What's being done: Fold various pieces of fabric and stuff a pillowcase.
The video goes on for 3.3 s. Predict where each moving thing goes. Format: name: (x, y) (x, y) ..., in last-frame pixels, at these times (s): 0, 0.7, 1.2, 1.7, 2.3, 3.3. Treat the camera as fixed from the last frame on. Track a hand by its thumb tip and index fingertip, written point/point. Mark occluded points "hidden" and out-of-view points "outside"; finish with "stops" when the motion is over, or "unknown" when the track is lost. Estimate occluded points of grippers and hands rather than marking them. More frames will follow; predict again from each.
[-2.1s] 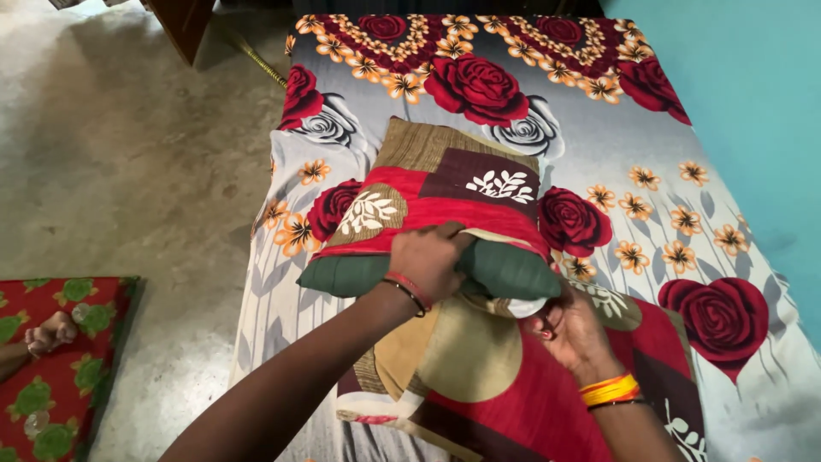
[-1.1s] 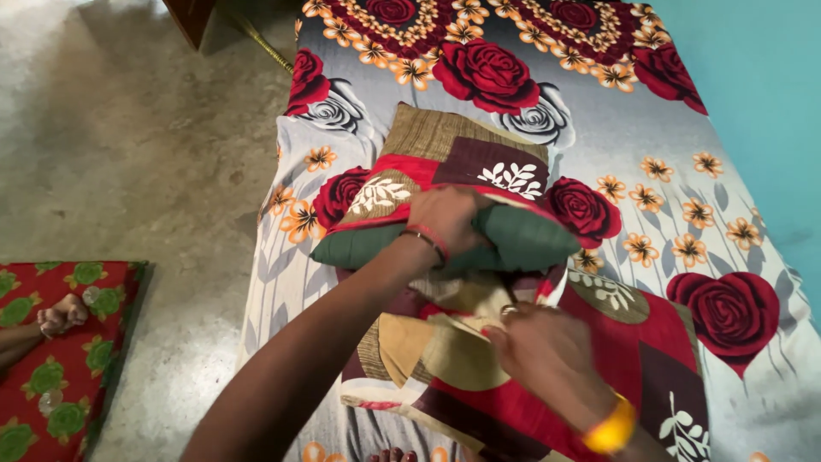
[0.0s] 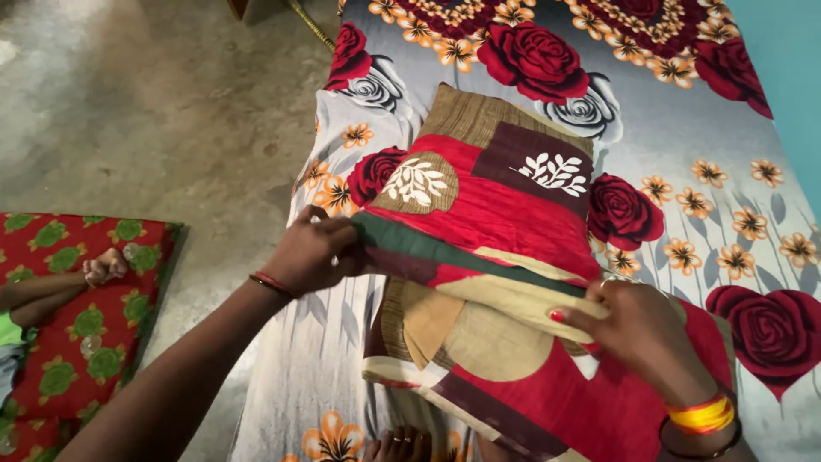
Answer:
green pillow in red patchwork pillowcase: (485, 212) (486, 213) (492, 213) (497, 216) (514, 237) (517, 228)
left hand: (360, 260)/(353, 248) (362, 214)/(364, 208) (387, 229)/(375, 231) (422, 270)/(439, 234) (450, 345)/(463, 335) (450, 356)/(455, 345)
right hand: (554, 315)/(593, 322) (581, 293)/(590, 307) (579, 271)/(589, 283) (626, 277)/(630, 301) (573, 317)/(600, 325) (478, 301)/(456, 245)

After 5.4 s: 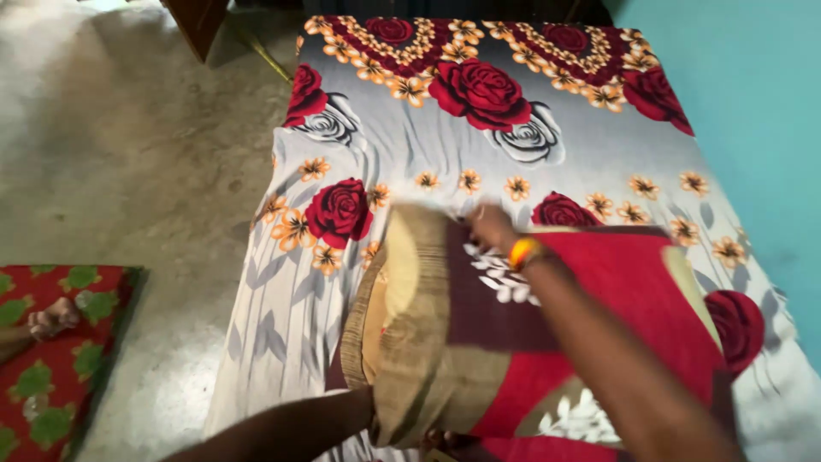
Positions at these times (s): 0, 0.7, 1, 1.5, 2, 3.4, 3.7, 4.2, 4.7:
green pillow in red patchwork pillowcase: (552, 334) (564, 329) (574, 330) (518, 309) (516, 312) (487, 325) (486, 331) (478, 337) (468, 335)
left hand: (475, 309)/(487, 313) (441, 263)/(430, 272) (469, 263)/(460, 243) (409, 231)/(371, 207) (465, 258)/(448, 226) (328, 237)/(321, 234) (352, 243)/(326, 258) (336, 254)/(324, 262) (322, 269)/(316, 274)
right hand: (489, 201)/(494, 205) (464, 255)/(473, 227) (487, 238)/(486, 223) (458, 262)/(466, 228) (496, 255)/(502, 227) (560, 287)/(589, 263) (612, 280)/(626, 285) (639, 293)/(639, 296) (620, 274)/(626, 275)

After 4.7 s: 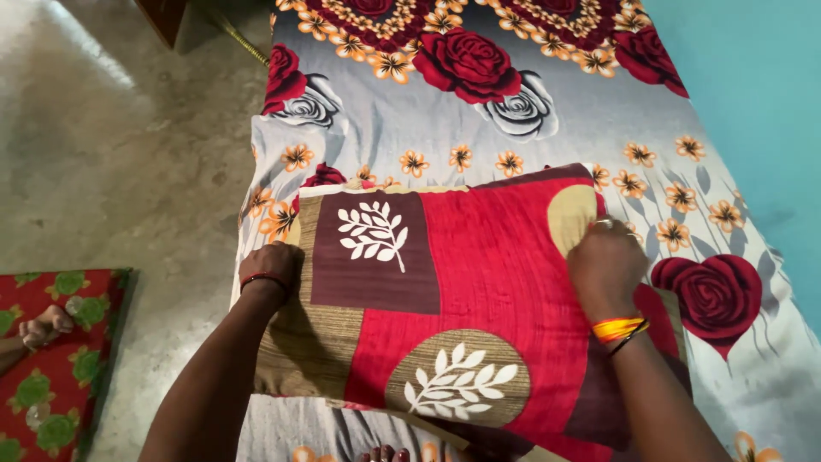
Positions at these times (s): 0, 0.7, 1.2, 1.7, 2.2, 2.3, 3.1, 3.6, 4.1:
green pillow in red patchwork pillowcase: (443, 308) (439, 292) (435, 285) (417, 275) (446, 259) (445, 264) (443, 277) (446, 291) (413, 270)
left hand: (289, 256)/(284, 261) (274, 254)/(282, 283) (247, 298)/(270, 298) (230, 255)/(260, 235) (311, 274)/(322, 262) (325, 277)/(336, 261) (252, 278)/(284, 291) (296, 289)/(283, 246) (220, 229)/(217, 190)
right hand: (589, 232)/(595, 233) (345, 295)/(341, 236) (297, 251)/(301, 225) (287, 348)/(248, 264) (333, 281)/(284, 227) (325, 306)/(274, 256) (407, 197)/(412, 185) (445, 200)/(479, 180) (508, 203)/(554, 230)

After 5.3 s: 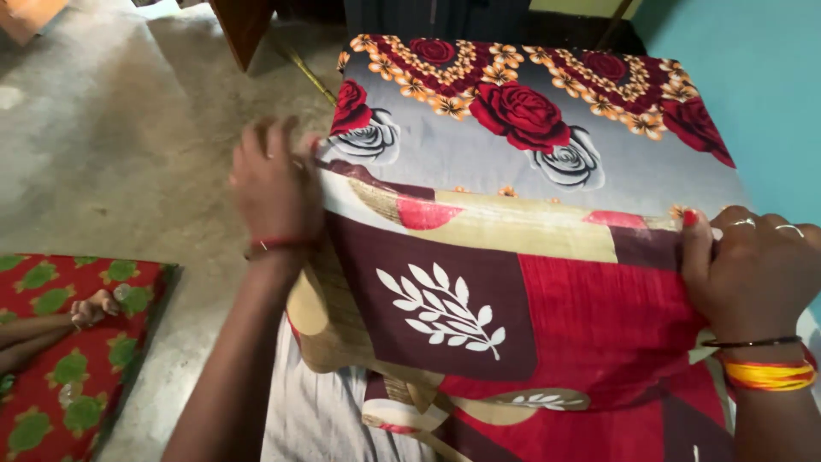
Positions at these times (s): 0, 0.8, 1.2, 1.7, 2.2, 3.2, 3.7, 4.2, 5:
green pillow in red patchwork pillowcase: (513, 302) (518, 302) (501, 279) (487, 278) (495, 277) (522, 164) (476, 138) stops
tan pillow in red patchwork pillowcase: (545, 434) (545, 434) (545, 434) (545, 434) (545, 434) (545, 434) (557, 363) (569, 381) (478, 248)
left hand: (325, 152)/(302, 139) (349, 169)/(328, 170) (346, 258)/(346, 258) (339, 312)/(337, 303) (345, 319)/(349, 315) (363, 168)/(369, 157) (421, 297)/(417, 310) (452, 326)/(440, 314) (392, 331)/(391, 284)
right hand: (700, 234)/(727, 254) (744, 234)/(724, 258) (648, 272)/(649, 278) (632, 314)/(638, 321) (654, 329)/(652, 334) (682, 188)/(671, 170) (642, 338)/(669, 341) (726, 391)/(742, 421) (474, 303)/(462, 256)

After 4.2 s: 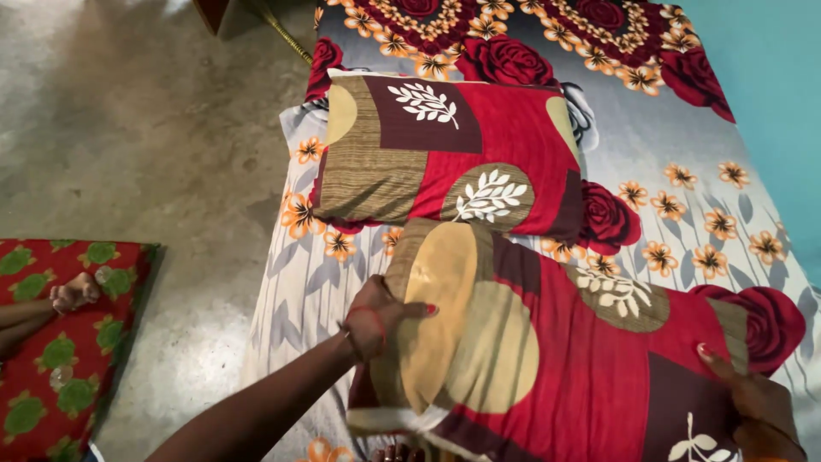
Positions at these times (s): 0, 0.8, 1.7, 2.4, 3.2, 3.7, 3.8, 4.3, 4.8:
tan pillow in red patchwork pillowcase: (552, 353) (458, 224) (459, 218) (463, 230) (459, 232) (472, 227) (475, 224) (464, 228) (466, 231)
left hand: (430, 304)/(419, 292) (373, 311)/(370, 263) (322, 163)/(302, 165) (344, 186)/(334, 193) (375, 213)/(362, 219) (382, 191)/(381, 190) (373, 187)/(371, 183) (367, 208)/(337, 172) (364, 251)/(355, 215)
right hand: (709, 355)/(723, 383) (455, 279)/(442, 231) (388, 321)/(381, 319) (382, 334)/(383, 325) (424, 156)/(431, 137) (396, 155)/(392, 156) (396, 161)/(388, 160) (371, 241)/(390, 215) (337, 280)/(343, 275)

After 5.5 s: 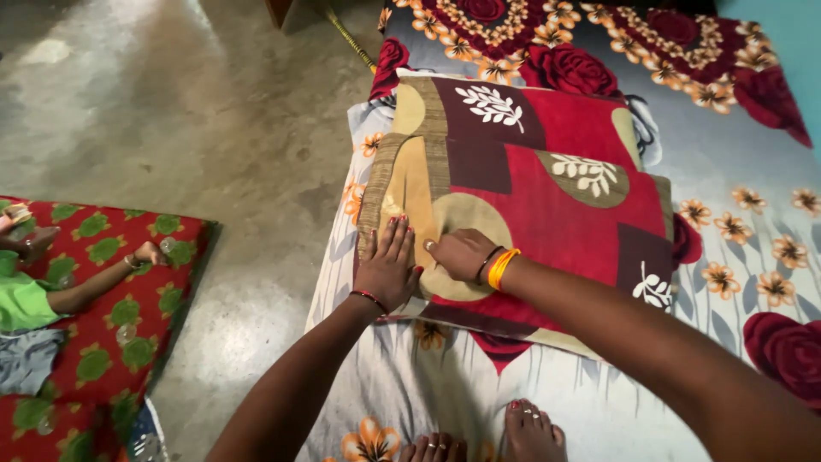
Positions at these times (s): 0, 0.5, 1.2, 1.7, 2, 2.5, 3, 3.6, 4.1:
tan pillow in red patchwork pillowcase: (516, 237) (524, 238) (506, 239) (559, 147) (566, 147) (562, 135) (508, 123) (517, 130) (523, 133)
left hand: (420, 268)/(409, 228) (437, 312)/(419, 243) (427, 282)/(435, 254) (439, 160)/(425, 116) (408, 216)/(349, 146) (360, 29)/(345, 57) (458, 153)/(436, 108) (407, 150)/(410, 122) (450, 181)/(446, 131)
right hand: (445, 257)/(436, 251) (438, 267)/(425, 245) (597, 335)/(592, 290) (792, 106)/outside (789, 82)/(812, 72) outside (588, 159)/(606, 131) (614, 187)/(607, 146) (584, 225)/(601, 171)

